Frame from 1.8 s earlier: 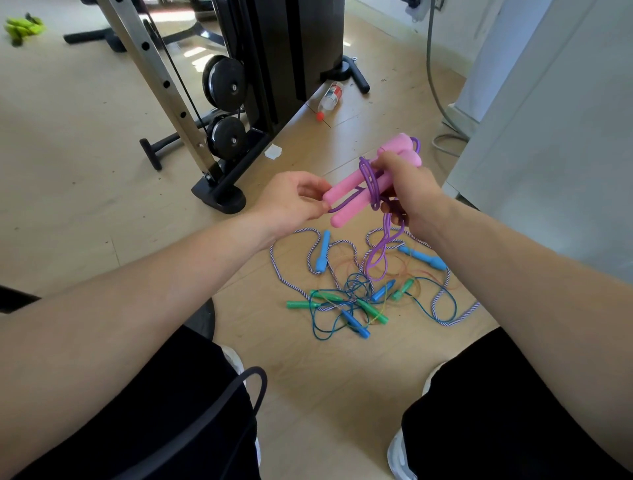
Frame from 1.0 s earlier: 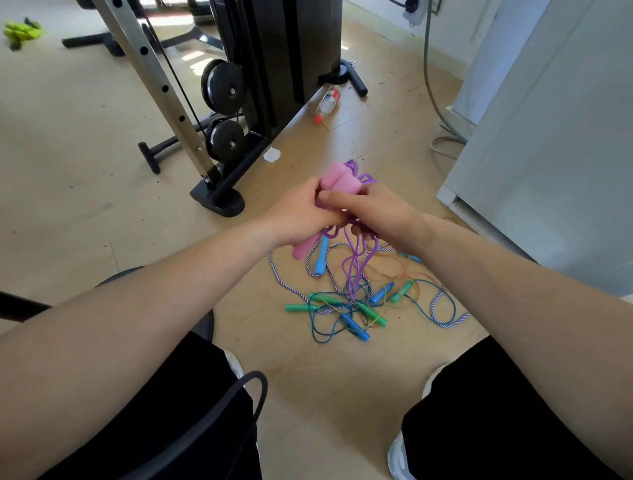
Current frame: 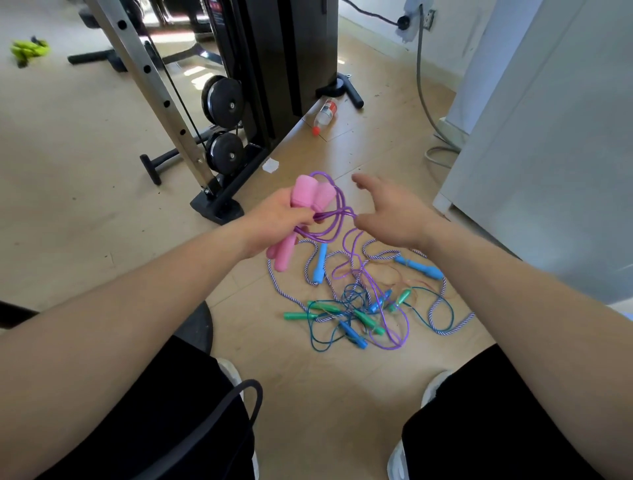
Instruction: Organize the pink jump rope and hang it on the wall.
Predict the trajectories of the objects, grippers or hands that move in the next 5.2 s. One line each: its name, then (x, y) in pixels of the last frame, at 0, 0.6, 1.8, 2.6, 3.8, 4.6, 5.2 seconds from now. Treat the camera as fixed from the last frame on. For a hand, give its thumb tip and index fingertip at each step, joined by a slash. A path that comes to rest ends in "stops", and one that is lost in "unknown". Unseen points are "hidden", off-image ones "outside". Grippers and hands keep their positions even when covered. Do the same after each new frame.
pink-handled jump rope with purple cord: (309, 216) (314, 203) (322, 215) (341, 220) (328, 240) (329, 235) (319, 243)
left hand: (307, 221)/(315, 218) (320, 194)/(324, 194) (333, 182)/(329, 208) (346, 193)/(337, 209) (315, 215)/(319, 221) (325, 217)/(313, 218) (317, 221)/(311, 218)
right hand: (356, 218)/(353, 178) (304, 224)/(317, 224) (301, 246)/(313, 236) (325, 233)/(331, 235) (308, 254)/(336, 237) (306, 249)/(343, 233) (321, 227)/(334, 239)

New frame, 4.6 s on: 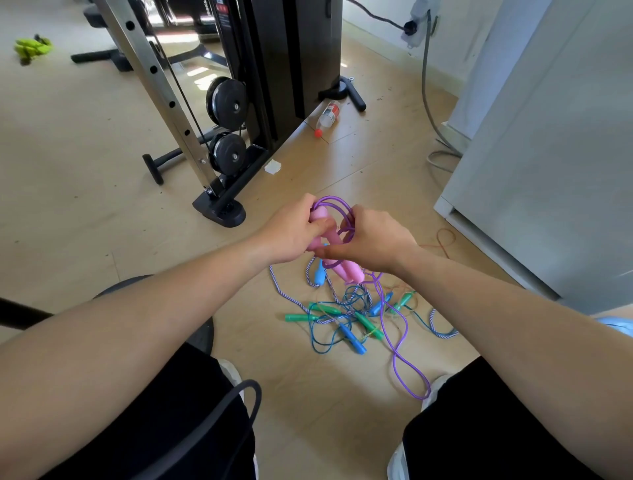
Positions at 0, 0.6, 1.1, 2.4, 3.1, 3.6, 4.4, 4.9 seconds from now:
pink-handled jump rope with purple cord: (334, 238) (324, 245) (325, 242) (346, 246) (322, 185) (347, 224) (334, 193) (351, 224)
left hand: (331, 219)/(319, 220) (322, 223)/(316, 220) (324, 225)/(315, 224) (344, 228)/(339, 231) (303, 172)/(305, 172) (337, 208)/(340, 201) (316, 173)/(315, 170) (341, 207)/(343, 200)
right hand: (311, 251)/(348, 236) (327, 229)/(340, 241) (354, 200)/(359, 212) (393, 162)/(406, 181) (329, 245)/(339, 264) (366, 200)/(373, 216) (335, 238)/(352, 259) (375, 217)/(378, 217)

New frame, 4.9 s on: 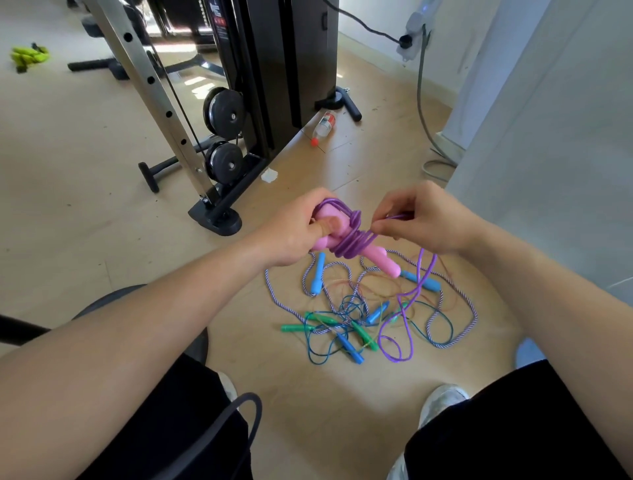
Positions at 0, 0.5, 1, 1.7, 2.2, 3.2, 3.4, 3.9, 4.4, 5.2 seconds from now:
pink-handled jump rope with purple cord: (348, 236) (340, 190) (341, 235) (342, 203) (338, 215) (350, 207) (344, 201) (337, 201) (340, 221) (353, 257)
left hand: (338, 218)/(340, 211) (310, 177)/(320, 176) (329, 214)/(329, 209) (312, 185)/(319, 188) (315, 196)/(315, 194) (316, 188)/(325, 191) (311, 187)/(320, 191) (303, 186)/(314, 197) (319, 200)/(315, 195) (345, 235)/(345, 230)
right hand: (372, 229)/(375, 229) (367, 220)/(368, 252) (369, 225)/(373, 230) (361, 245)/(362, 268) (338, 273)/(357, 284) (386, 223)/(385, 249) (365, 235)/(354, 250) (360, 263)/(361, 269) (379, 246)/(372, 256) (374, 245)/(378, 243)

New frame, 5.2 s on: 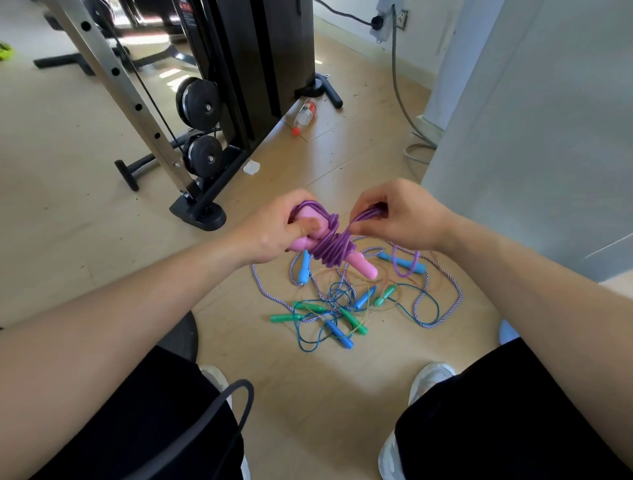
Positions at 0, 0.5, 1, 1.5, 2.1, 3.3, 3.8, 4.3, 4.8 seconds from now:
pink-handled jump rope with purple cord: (328, 241) (324, 208) (322, 190) (315, 198) (317, 213) (308, 204) (330, 242) (333, 255) (332, 237)
left hand: (320, 220)/(320, 215) (291, 190)/(300, 192) (288, 170)/(296, 176) (285, 177)/(285, 177) (310, 210)/(308, 194) (311, 180)/(305, 194) (342, 226)/(334, 216) (344, 234)/(339, 223) (338, 233)/(328, 214)
right hand: (348, 228)/(353, 226) (367, 205)/(373, 229) (372, 195)/(368, 214) (330, 223)/(342, 241) (340, 240)/(323, 251) (310, 222)/(317, 216) (315, 189)/(324, 192) (328, 207)/(328, 196) (344, 182)/(342, 170)

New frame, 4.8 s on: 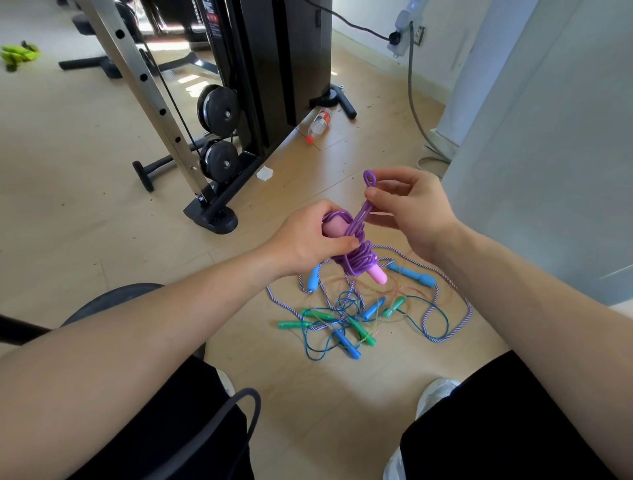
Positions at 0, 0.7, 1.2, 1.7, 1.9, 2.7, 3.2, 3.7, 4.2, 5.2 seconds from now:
pink-handled jump rope with purple cord: (352, 247) (337, 228) (336, 230) (337, 238) (335, 236) (343, 246) (339, 232) (335, 231) (339, 258) (334, 288)
left hand: (358, 243)/(348, 224) (337, 227)/(332, 200) (338, 233)/(336, 205) (336, 243)/(342, 214) (333, 241)/(340, 213) (343, 253)/(357, 223) (338, 242)/(348, 222) (333, 246)/(350, 221) (333, 262)/(342, 237) (355, 275)/(344, 250)
right hand: (366, 194)/(365, 181) (357, 206)/(345, 202) (356, 214)/(349, 215) (356, 215)/(352, 217) (355, 216)/(351, 217) (352, 228)/(369, 221) (354, 223)/(358, 236) (362, 218)/(355, 224) (359, 246)/(347, 244) (362, 225)/(353, 227)

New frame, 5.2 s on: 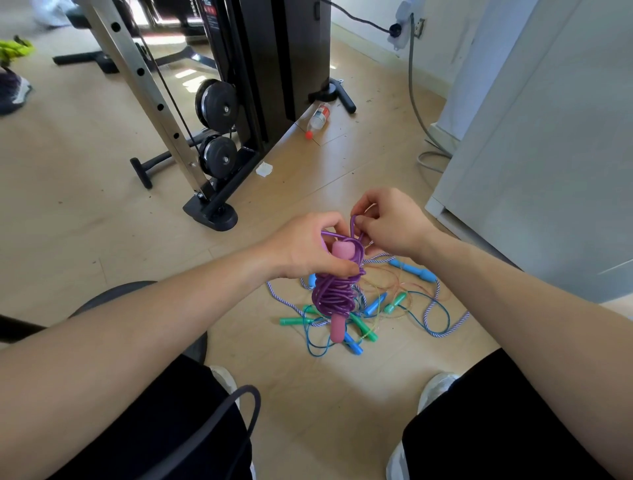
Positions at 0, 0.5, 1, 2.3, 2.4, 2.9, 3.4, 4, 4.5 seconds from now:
pink-handled jump rope with purple cord: (337, 285) (329, 285) (338, 290) (335, 284) (321, 265) (336, 184) outside hidden outside
left hand: (359, 272)/(348, 246) (351, 265)/(334, 250) (355, 261)/(347, 257) (348, 244)/(337, 259) (332, 224)/(328, 242) (342, 148)/(337, 174) outside unknown
right hand: (365, 221)/(356, 223) (364, 210)/(354, 205) (369, 202)/(356, 199) (358, 188)/(357, 179) (366, 180)/(370, 166) (340, 149)/(341, 156) outside unknown

